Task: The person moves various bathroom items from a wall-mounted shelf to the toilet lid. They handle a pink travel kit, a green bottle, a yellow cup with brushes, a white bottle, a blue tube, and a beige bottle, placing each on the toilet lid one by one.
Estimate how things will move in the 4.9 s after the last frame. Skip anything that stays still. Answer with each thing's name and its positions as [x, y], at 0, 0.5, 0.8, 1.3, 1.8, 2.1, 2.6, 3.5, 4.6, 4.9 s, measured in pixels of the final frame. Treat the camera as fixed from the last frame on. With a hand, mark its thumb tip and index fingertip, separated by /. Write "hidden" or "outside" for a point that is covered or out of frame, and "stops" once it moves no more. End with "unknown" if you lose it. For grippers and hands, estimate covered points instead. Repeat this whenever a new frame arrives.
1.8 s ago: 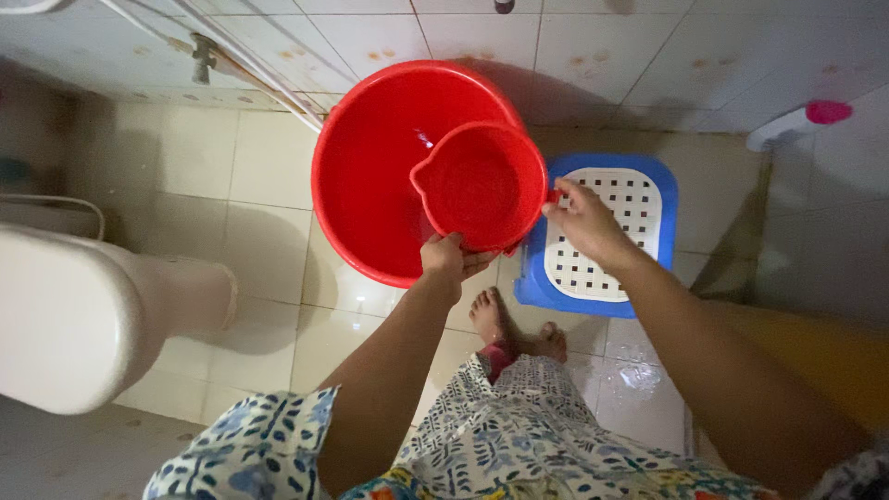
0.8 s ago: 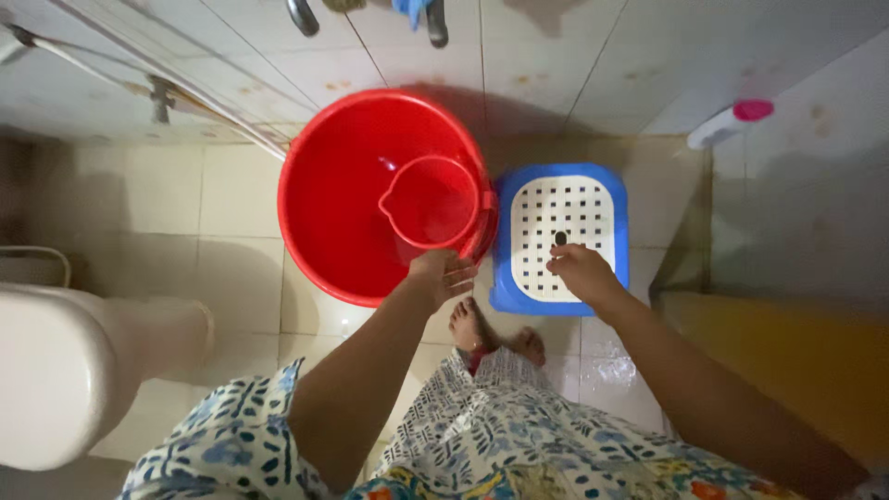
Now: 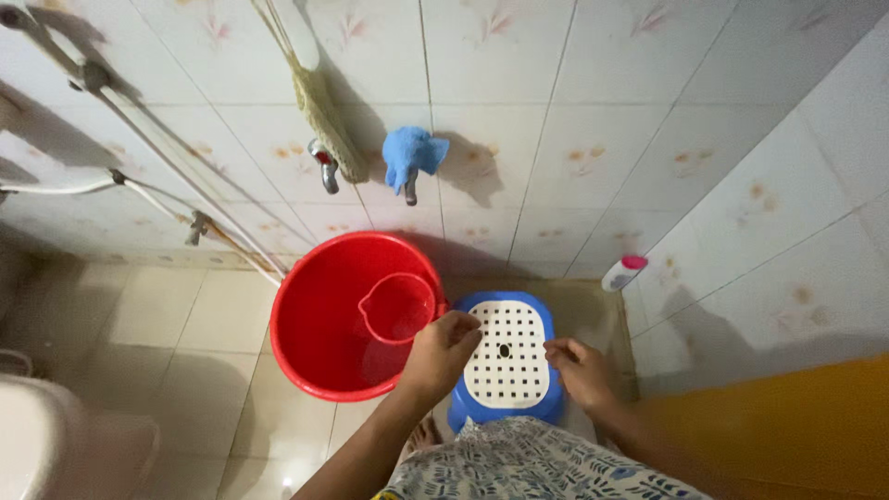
left hand: [477, 333]/[475, 324] [492, 314]/[488, 303] [527, 279]/[521, 266] [566, 199]/[557, 191] outside outside outside outside outside outside
right hand: [550, 353]/[547, 351] [598, 352]/[588, 349] [613, 332]/[604, 330] [617, 252]/[608, 252] [682, 42]/[663, 54] outside outside outside outside outside

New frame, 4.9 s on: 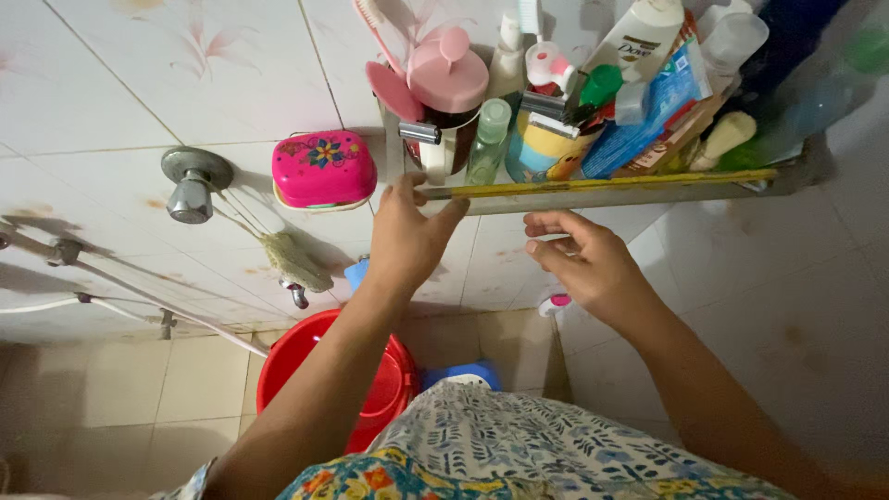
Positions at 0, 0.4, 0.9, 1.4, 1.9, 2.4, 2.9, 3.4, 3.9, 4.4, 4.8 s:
dark mug with pink brushes and razor: [444, 117] [444, 117] [442, 109] [435, 110] [440, 107] [446, 99] [449, 99] [432, 127] [432, 170] [412, 184] [401, 238]
left hand: [464, 202]/[423, 179] [466, 173]/[428, 158] [445, 152]/[423, 155] [430, 147]/[433, 158] [429, 135]/[433, 144] [432, 123]/[435, 135] [422, 128]/[426, 136] [386, 159]/[394, 176] [369, 201]/[380, 227] [332, 222]/[339, 242] [321, 274]/[326, 298]
right hand: [530, 248]/[527, 224] [530, 242]/[520, 228] [526, 239]/[517, 225] [510, 243]/[498, 230] [500, 240]/[485, 229] [486, 244]/[473, 234] [481, 246]/[472, 234] [489, 226]/[473, 216] [463, 247]/[464, 212] [436, 240]/[439, 194] [416, 299]/[415, 179]

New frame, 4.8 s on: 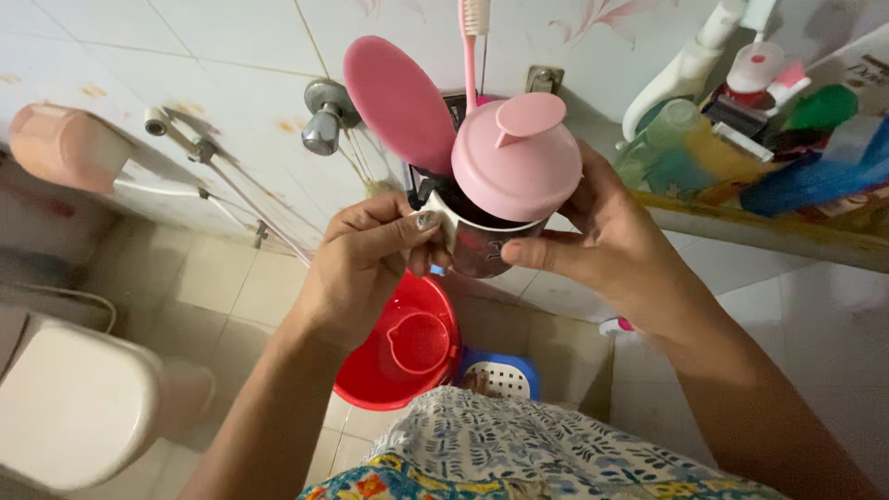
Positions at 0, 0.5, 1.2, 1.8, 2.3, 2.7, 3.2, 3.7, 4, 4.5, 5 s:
dark mug with pink brushes and razor: [497, 201] [483, 245] [491, 266] [484, 266] [408, 316] [263, 473] outside outside outside outside outside
left hand: [424, 210]/[424, 234] [416, 257]/[427, 258] [422, 270]/[430, 278] [414, 276]/[418, 286] [364, 301]/[373, 309] [254, 418]/[259, 428] outside outside outside outside outside
right hand: [515, 258]/[540, 136] [506, 260]/[549, 148] [495, 301]/[531, 171] [491, 302]/[503, 192] [421, 341]/[453, 238] [295, 476]/[335, 361] outside/[210, 460] outside/[124, 456] outside/[49, 451] outside outside

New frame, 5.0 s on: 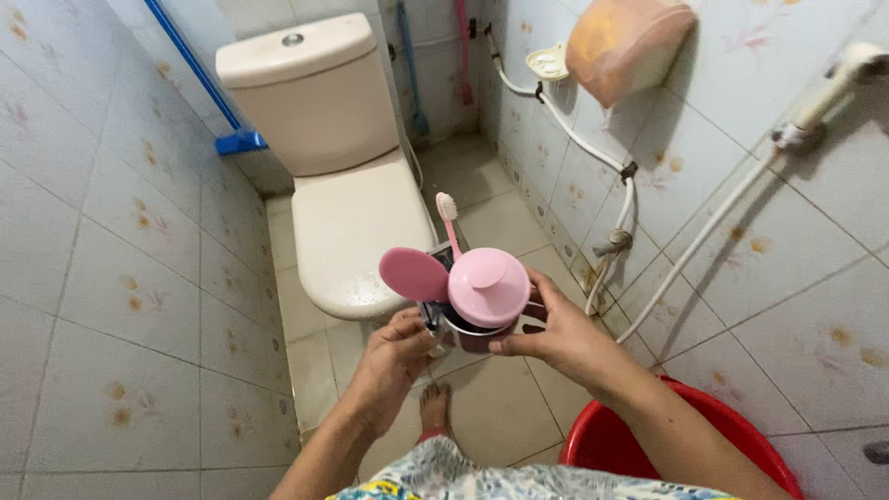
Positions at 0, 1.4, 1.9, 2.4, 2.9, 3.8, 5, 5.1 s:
dark mug with pink brushes and razor: [478, 310] [358, 192] [355, 180] [361, 171] [368, 161] [368, 161] hidden hidden
left hand: [431, 329]/[443, 320] [354, 222]/[352, 219] [354, 213]/[352, 209] [369, 205]/[369, 202] [375, 233]/[372, 236] [497, 314]/[498, 285] outside outside
right hand: [495, 351]/[514, 272] [424, 221]/[429, 227] [430, 221]/[434, 229] [436, 226]/[442, 235] [436, 232]/[439, 234] [579, 358]/[578, 353] outside outside

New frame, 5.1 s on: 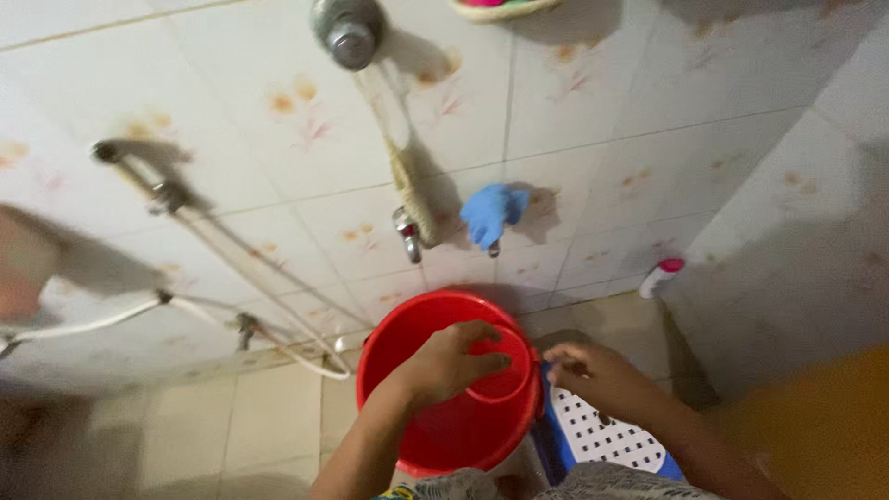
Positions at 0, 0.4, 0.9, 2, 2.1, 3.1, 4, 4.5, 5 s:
left hand: [506, 365]/[498, 336] [558, 281]/[559, 264] [681, 212]/[663, 204] outside outside outside outside outside outside
right hand: [553, 373]/[555, 364] [581, 288]/[574, 280] [708, 158]/[684, 171] outside outside/[882, 1] outside outside outside outside

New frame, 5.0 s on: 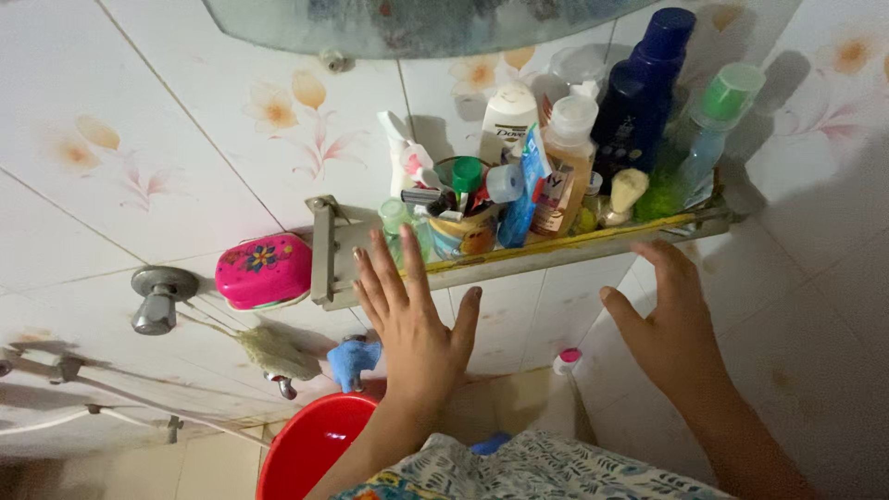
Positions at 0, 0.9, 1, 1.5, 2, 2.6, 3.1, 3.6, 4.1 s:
small clear green bottle: [401, 231] [401, 231] [401, 231] [401, 231] [394, 228] [372, 214] [349, 251] [324, 298] [335, 319]
left hand: [475, 293]/[396, 232] [447, 281]/[358, 225] [444, 283]/[354, 228] [417, 254]/[357, 217] [408, 247]/[380, 226] [378, 235]/[357, 206] [340, 282]/[317, 238] [308, 337]/[298, 288] [318, 352]/[309, 306]
right hand: [606, 294]/[637, 246] [520, 308]/[533, 264] [522, 303]/[527, 262] [494, 316]/[497, 294] [466, 311]/[464, 288] [423, 310]/[419, 287] [362, 312]/[361, 261] [322, 355]/[320, 305] [318, 368]/[321, 325]

